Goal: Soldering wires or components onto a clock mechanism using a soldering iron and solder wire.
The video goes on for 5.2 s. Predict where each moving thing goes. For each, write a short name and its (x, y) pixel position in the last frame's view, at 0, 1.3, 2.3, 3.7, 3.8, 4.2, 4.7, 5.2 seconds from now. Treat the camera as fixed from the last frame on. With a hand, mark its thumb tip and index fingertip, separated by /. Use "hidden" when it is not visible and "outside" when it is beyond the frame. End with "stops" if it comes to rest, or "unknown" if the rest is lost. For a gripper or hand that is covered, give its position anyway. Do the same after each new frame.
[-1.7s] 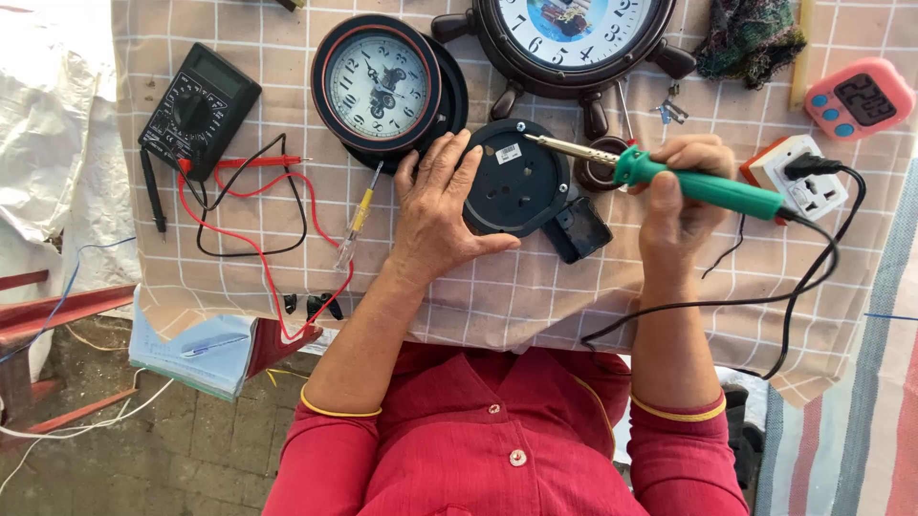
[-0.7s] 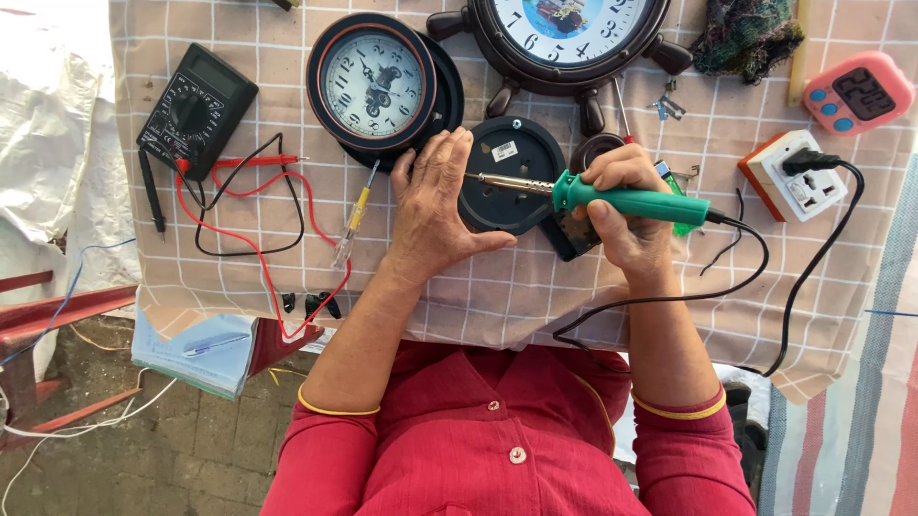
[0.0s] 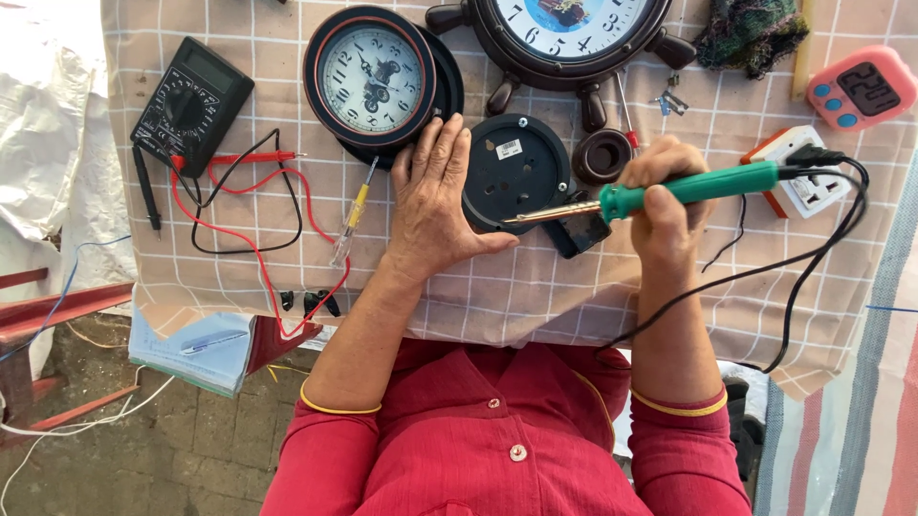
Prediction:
green-handled soldering iron: (648, 195) (702, 206) (701, 200) (665, 189) (667, 188) (668, 187) (674, 194) (655, 194)
left hand: (520, 242)/(468, 131) (520, 242)/(473, 137) (521, 241)/(476, 137) (524, 245)/(479, 139) (524, 244)/(480, 139) (522, 245)/(480, 138) (520, 259)/(491, 150) (521, 259)/(492, 150)
right hand: (655, 191)/(646, 187) (711, 192)/(706, 197) (707, 188)/(708, 189) (655, 191)/(672, 183) (659, 189)/(677, 183) (669, 186)/(680, 179) (683, 190)/(685, 187) (665, 190)/(669, 187)

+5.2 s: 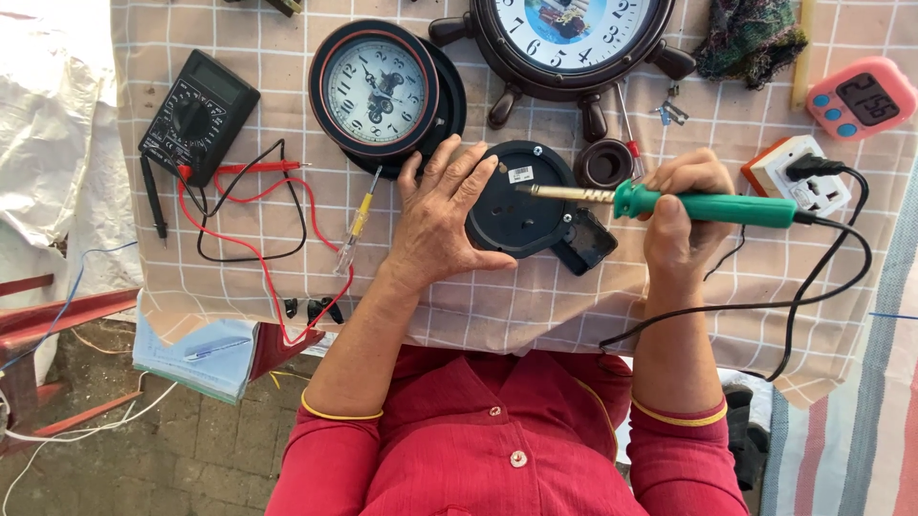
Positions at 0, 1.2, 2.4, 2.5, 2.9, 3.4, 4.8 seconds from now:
green-handled soldering iron: (657, 204) (619, 197) (674, 192) (675, 192) (694, 202) (708, 197) (696, 215)
left hand: (524, 267)/(495, 160) (521, 262)/(481, 150) stops
right hand: (667, 200)/(670, 196) (622, 200)/(626, 188) (689, 184)/(688, 183) (690, 184)/(689, 183) (708, 188)/(705, 193) (728, 185)/(726, 190) (712, 203)/(705, 208)

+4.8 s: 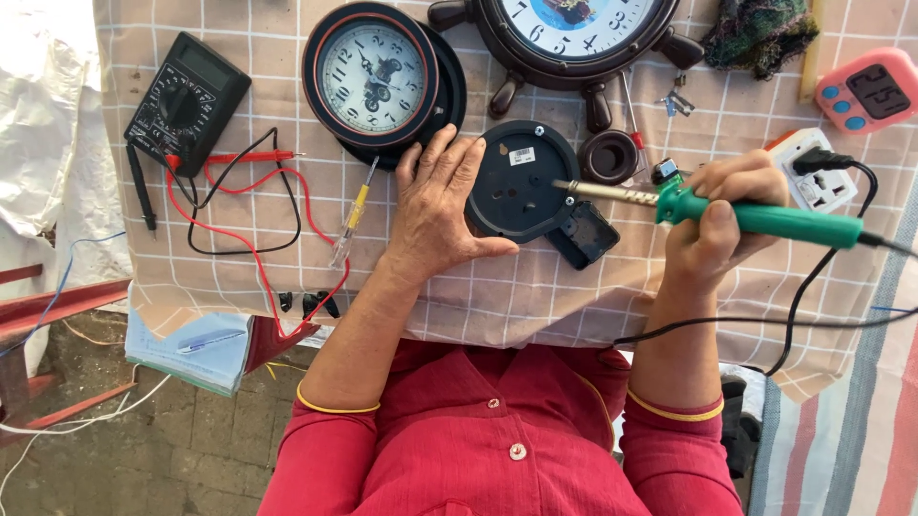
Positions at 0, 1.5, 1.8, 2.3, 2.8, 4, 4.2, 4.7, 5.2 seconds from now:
green-handled soldering iron: (703, 209) (705, 187) (652, 189) (648, 186) (622, 181) (660, 181) (687, 189) (689, 216) (705, 222)
right hand: (720, 197)/(712, 201) (735, 178)/(720, 176) (663, 178)/(655, 179) (657, 180)/(649, 175) (626, 183)/(625, 169) (654, 185)/(664, 176) (684, 189)/(692, 179) (690, 204)/(693, 210) (715, 207)/(709, 213)

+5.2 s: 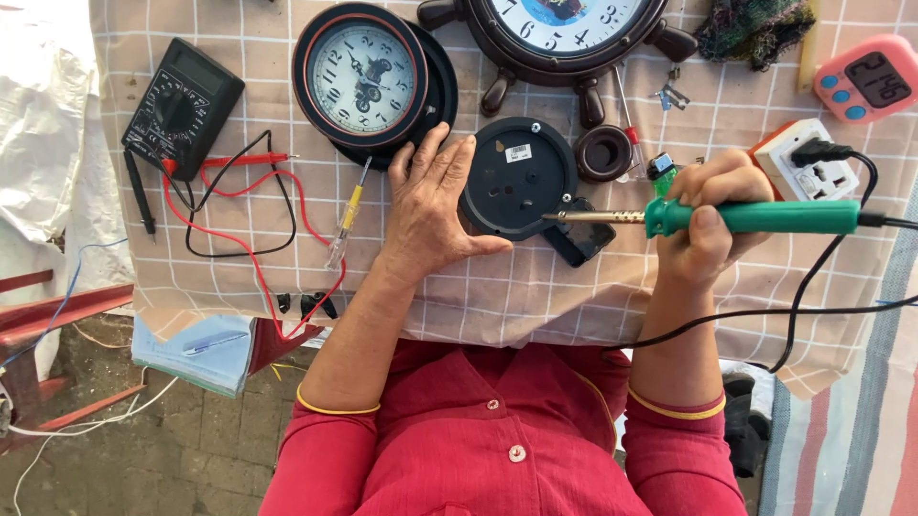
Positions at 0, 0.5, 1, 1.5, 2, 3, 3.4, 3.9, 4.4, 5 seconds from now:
green-handled soldering iron: (697, 218) (696, 205) (656, 198) (630, 194) (627, 198) (625, 202) (617, 202) (611, 206) (606, 203) (600, 199)
right hand: (705, 203)/(701, 209) (706, 187)/(699, 198) (660, 189)/(658, 193) (610, 208)/(602, 180) (605, 207)/(595, 193) (600, 203)/(589, 191) (595, 206)/(585, 194) (583, 212)/(579, 199) (583, 208)/(576, 196) (576, 202)/(576, 186)

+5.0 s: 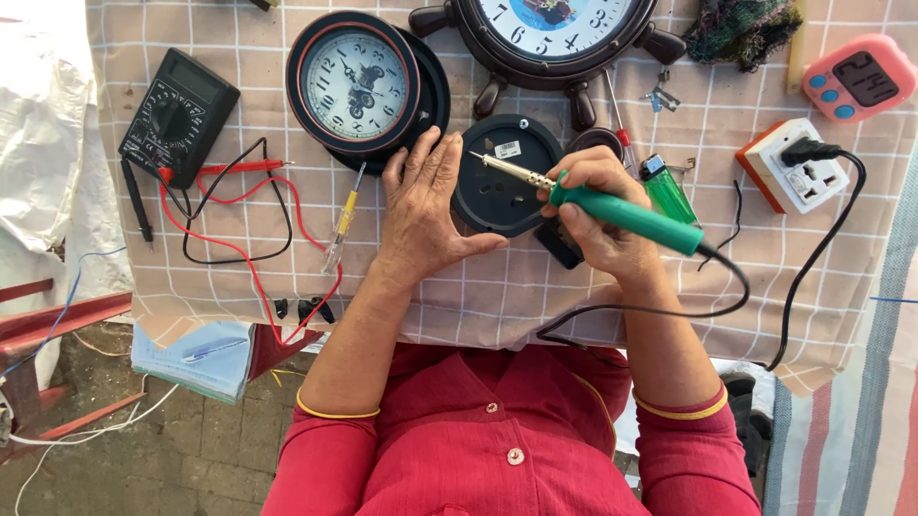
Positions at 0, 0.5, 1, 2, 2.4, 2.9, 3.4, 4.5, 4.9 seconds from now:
green-handled soldering iron: (588, 202) (608, 195) (631, 211) (671, 239) (666, 210) (657, 206) (666, 202) (639, 201) (636, 198)
right hand: (565, 205)/(565, 189) (584, 192)/(590, 177) (597, 207)/(611, 195) (640, 234)/(640, 234) (641, 205)/(633, 207) (633, 197)/(627, 199) (649, 190)/(642, 191) (616, 197)/(617, 193) (617, 193)/(615, 190)

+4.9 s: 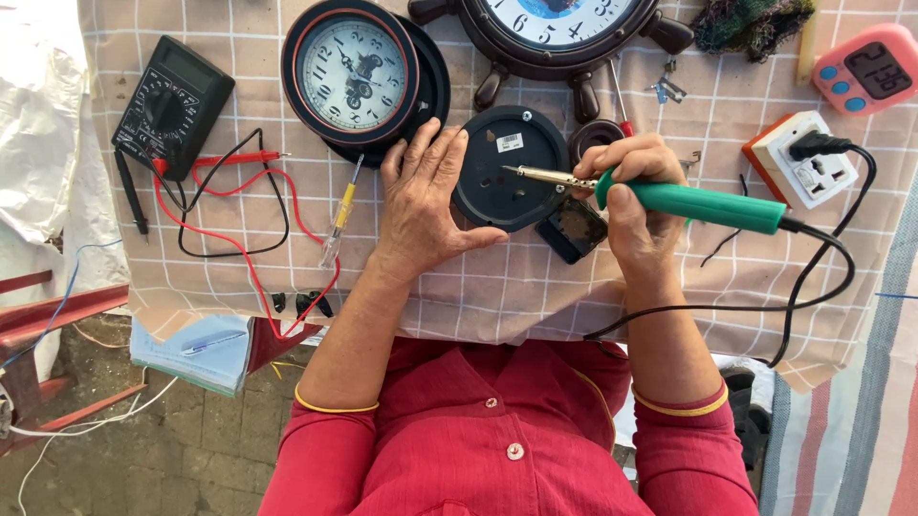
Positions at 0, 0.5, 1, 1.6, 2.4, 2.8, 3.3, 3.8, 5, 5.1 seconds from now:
green-handled soldering iron: (640, 193) (615, 205) (593, 206) (594, 197) (708, 187) (648, 188) (677, 220) (677, 203) (644, 182) (632, 186)
right hand: (620, 188)/(618, 185) (585, 205)/(585, 201) (578, 213)/(565, 202) (570, 203)/(564, 191) (719, 168)/(680, 169) (626, 181)/(626, 172) (651, 205)/(647, 208) (654, 191)/(635, 201) (615, 175)/(603, 181) (605, 179)/(596, 179)

